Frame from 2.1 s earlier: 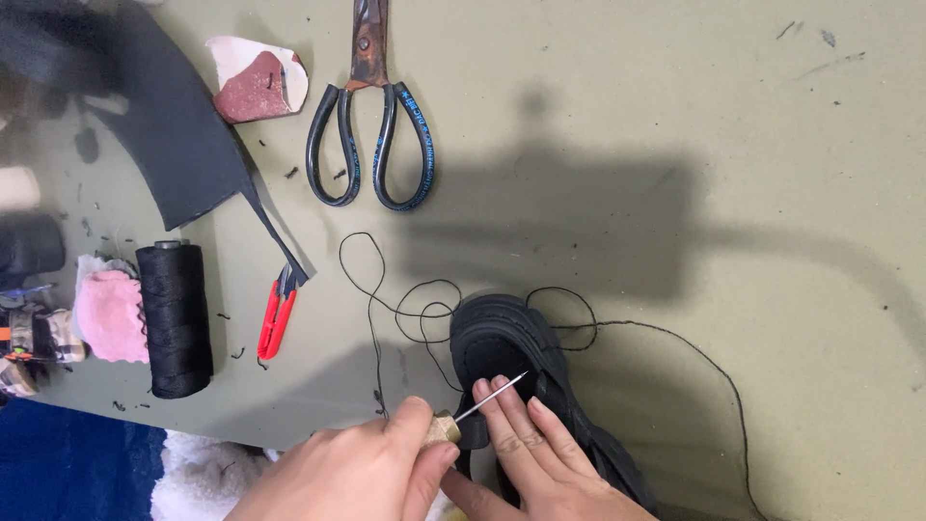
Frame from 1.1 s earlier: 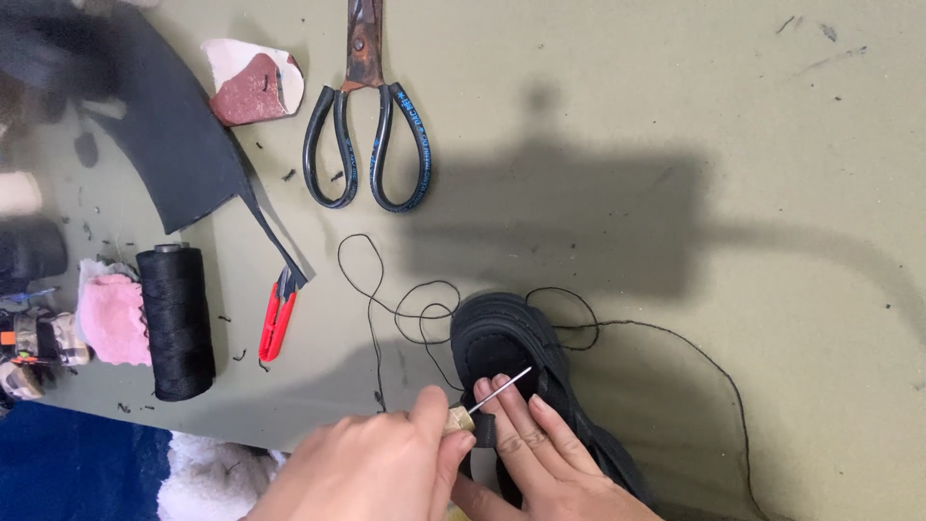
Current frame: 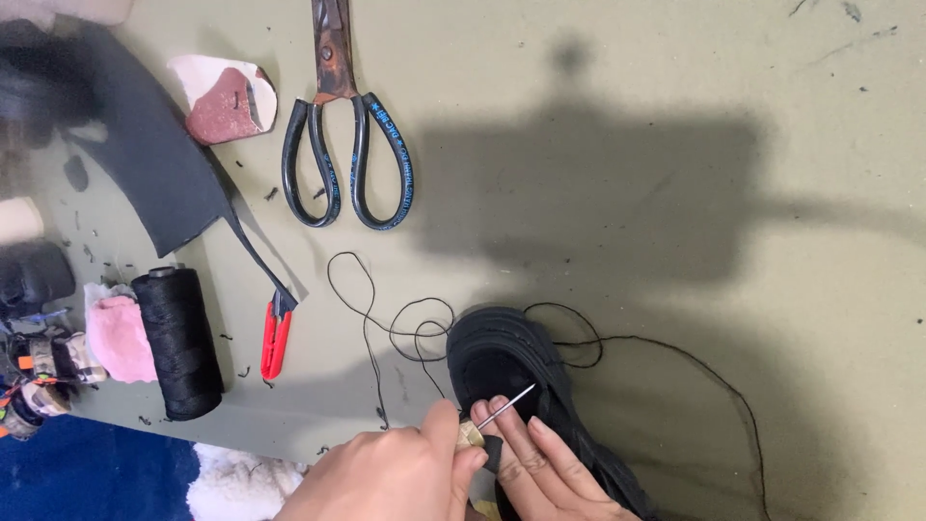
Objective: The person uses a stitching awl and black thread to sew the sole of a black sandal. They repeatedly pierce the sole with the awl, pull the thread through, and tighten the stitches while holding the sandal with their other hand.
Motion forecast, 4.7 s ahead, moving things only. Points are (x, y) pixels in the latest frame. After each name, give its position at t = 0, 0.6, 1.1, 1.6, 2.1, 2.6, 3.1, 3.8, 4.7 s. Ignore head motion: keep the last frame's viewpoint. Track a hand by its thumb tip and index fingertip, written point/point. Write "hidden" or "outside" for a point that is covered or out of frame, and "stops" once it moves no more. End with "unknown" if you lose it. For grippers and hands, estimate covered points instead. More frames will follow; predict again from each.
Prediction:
left hand: (474, 451)/(434, 453) (473, 447)/(434, 453) (458, 454)/(420, 463) (458, 468)/(396, 467) (456, 450)/(409, 466) (467, 451)/(415, 460) (476, 457)/(416, 460) (442, 435)/(398, 456) (473, 446)/(413, 449)
right hand: (503, 484)/(477, 412) (504, 478)/(473, 407) (473, 475)/(480, 409) outside/(474, 420) (483, 505)/(476, 427) (459, 499)/(467, 426) (491, 493)/(473, 416) (460, 516)/(475, 419) (513, 467)/(478, 401)

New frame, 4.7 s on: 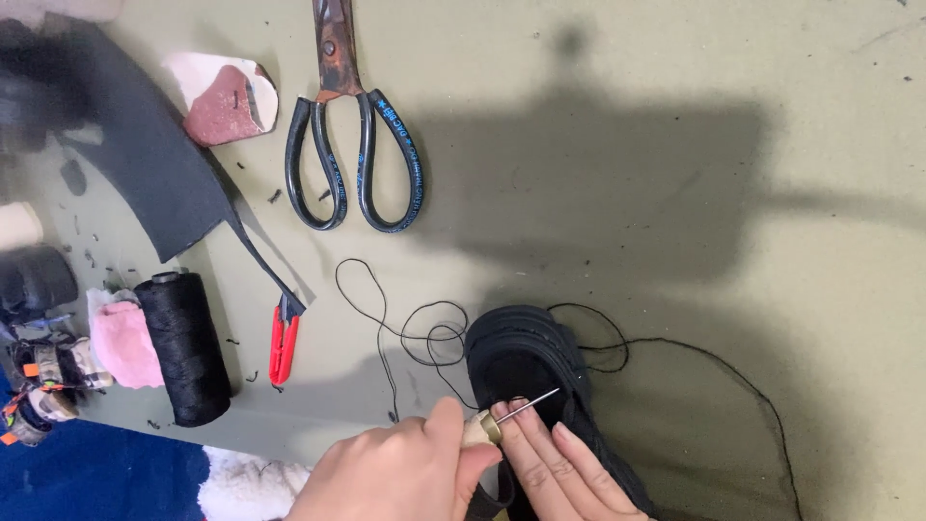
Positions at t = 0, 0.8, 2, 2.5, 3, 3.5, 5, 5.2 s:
black sandal: (556, 431) (560, 443) (559, 433) (565, 440) outside outside (515, 471) (504, 484)
wooden-handled stitching awl: (486, 427) (492, 432) (523, 414) (525, 407) (457, 508) (431, 458) (405, 367) (395, 377)
length of black thread: (441, 333) (441, 333) (441, 333) (441, 333) (441, 333) (441, 333) (510, 346) (533, 299)
left hand: (492, 452)/(431, 456) (500, 455)/(438, 466) (536, 432)/(471, 445) (526, 429)/(477, 438) (451, 515)/(400, 514) (415, 465)/(425, 463) (385, 373)/(407, 382) (381, 379)/(387, 392)
right hand: (538, 477)/(499, 409) (553, 504)/(507, 437) (543, 504)/(505, 462) outside/(494, 493) outside (540, 511)/(511, 380) unknown

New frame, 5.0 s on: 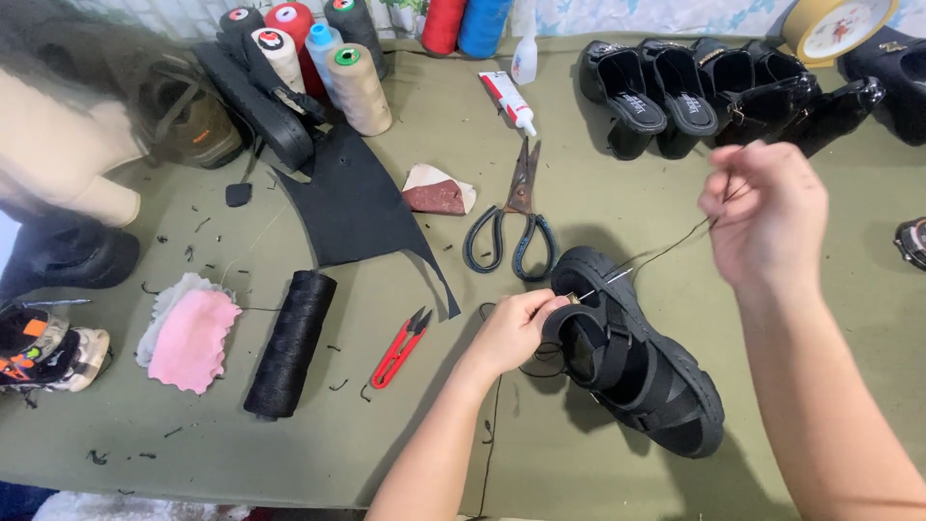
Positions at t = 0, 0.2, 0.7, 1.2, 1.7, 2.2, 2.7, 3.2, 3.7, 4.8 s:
black sandal: (634, 355) (633, 354) (632, 353) (633, 353) (633, 352) (634, 351) (635, 353) (636, 344) (607, 340) (604, 342)
wooden-handled stitching awl: (570, 301) (569, 300) (569, 300) (569, 300) (570, 299) (571, 298) (573, 299) (566, 314) (550, 321) (543, 337)
length of black thread: (668, 247) (649, 263) (635, 270) (630, 272) (630, 272) (632, 276) (647, 288) (613, 278) (553, 380) (524, 434)
left hand: (562, 300)/(553, 325) (563, 299)/(543, 326) (565, 298)/(545, 327) (564, 298)/(544, 326) (563, 297)/(548, 325) (564, 297)/(558, 321) (563, 296)/(547, 323) (551, 316)/(555, 340) (538, 332)/(543, 340) (535, 346)/(541, 368)
right hand: (735, 158)/(742, 175) (671, 223)/(668, 222) (641, 277)/(643, 276) (633, 278)/(653, 264) (637, 274)/(648, 247) (641, 284)/(648, 253) (650, 302)/(643, 283) (643, 338)/(629, 288) (628, 326)/(614, 294) (616, 322)/(603, 298)

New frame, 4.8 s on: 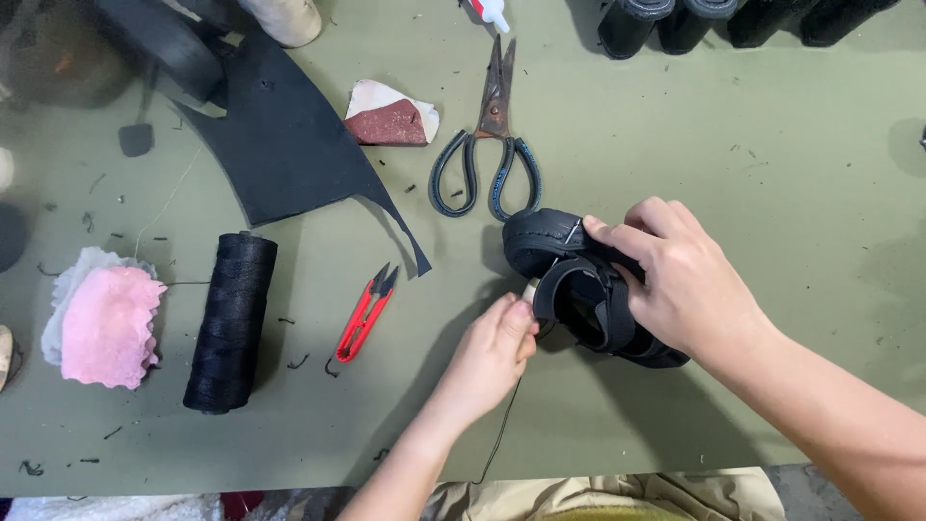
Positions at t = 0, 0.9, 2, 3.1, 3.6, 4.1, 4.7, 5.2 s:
black sandal: (602, 292) (600, 296) (602, 298) (632, 285) (633, 284) (635, 287) (638, 285) (641, 283)
wooden-handled stitching awl: (531, 291) (526, 304) (518, 312) (536, 313) (547, 317) (543, 324) (550, 328) (529, 340)
length of black thread: (514, 391) (513, 399) (515, 392) hidden (506, 296) (505, 299) (512, 300) (540, 298)
left hand: (522, 303)/(530, 325) (518, 317)/(513, 343) (521, 332)/(504, 350) (546, 336)/(531, 342) (550, 337)/(555, 353) (539, 338)/(556, 355) (537, 342)/(566, 358) (537, 365)/(522, 377)
right hand: (616, 267)/(601, 240) (623, 266)/(589, 230) (614, 270)/(585, 235) (607, 253)/(595, 226) (603, 250)/(592, 225) (597, 251)/(594, 228) (602, 250)/(595, 225) (606, 246)/(600, 216)

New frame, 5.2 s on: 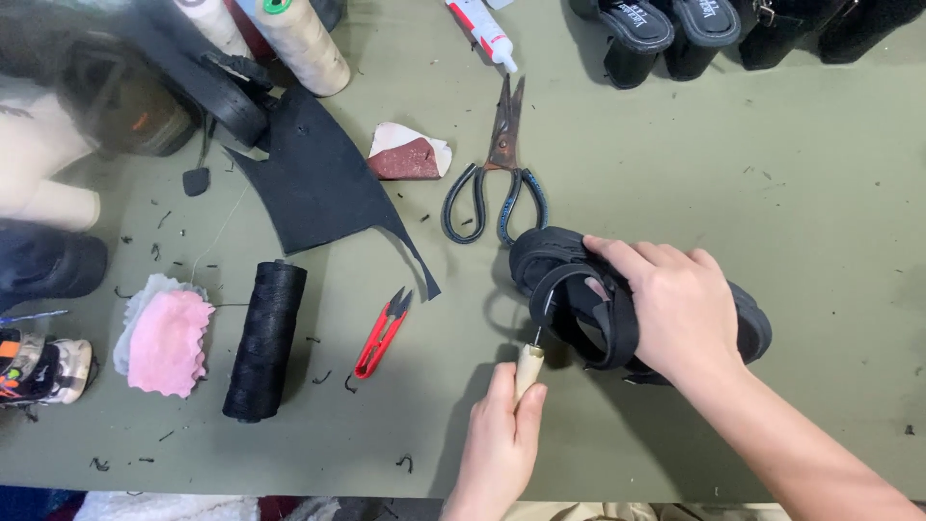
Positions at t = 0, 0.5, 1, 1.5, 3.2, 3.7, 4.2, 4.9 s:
black sandal: (634, 308) (642, 313) (647, 314) (648, 314) (648, 320) (651, 334) (641, 342) (624, 343)
wooden-handled stitching awl: (530, 362) (520, 366) (526, 359) (526, 363) hidden hidden hidden (500, 252)
length of black thread: (541, 321) (532, 325) (538, 330) (539, 333) hidden hidden hidden (477, 386)
left hand: (536, 387)/(524, 398) (529, 387)/(514, 415) stops
right hand: (598, 273)/(594, 243) (614, 288)/(602, 248) (632, 297)/(608, 252) (635, 298)/(609, 252) (675, 314)/(636, 247) (667, 319)/(654, 251) (645, 331)/(623, 262) (621, 269)/(603, 229)

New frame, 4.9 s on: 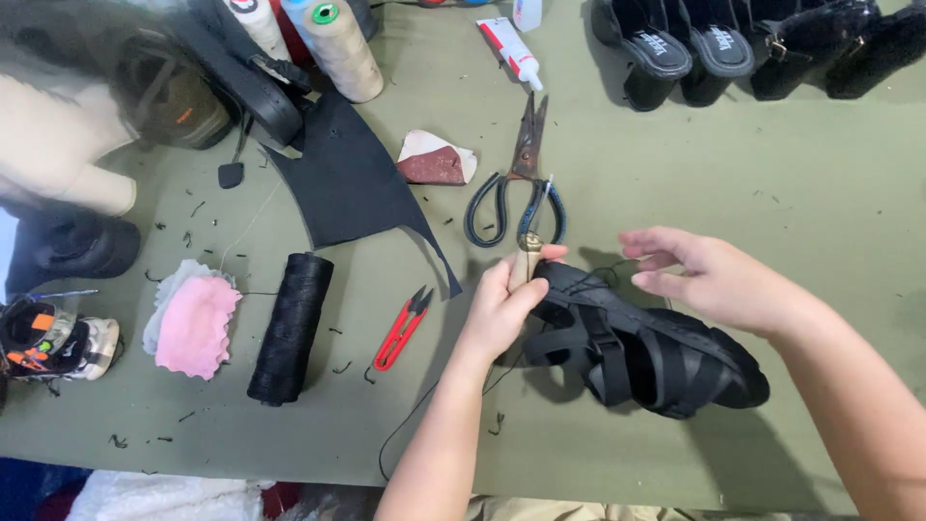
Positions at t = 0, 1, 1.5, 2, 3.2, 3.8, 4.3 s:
black sandal: (644, 344) (612, 341) (611, 340) (609, 341) (628, 336) (645, 337) (635, 344)
wooden-handled stitching awl: (527, 253) (540, 257) (540, 258) (542, 256) (548, 253) (558, 255) (538, 256)
length of black thread: (499, 379) (597, 269) (588, 279) (591, 282) (624, 278) (646, 282) (613, 285)
left hand: (541, 284)/(562, 252) (539, 286)/(560, 253) (540, 283)/(560, 254) (542, 282)/(559, 251) (557, 279)/(576, 258) (564, 280)/(586, 258) (549, 288)/(566, 271)
right hand: (642, 275)/(624, 237) (617, 284)/(603, 284) (593, 295)/(582, 282) (598, 286)/(609, 297) (643, 262)/(672, 311) (688, 241)/(710, 292) (631, 274)/(619, 314)

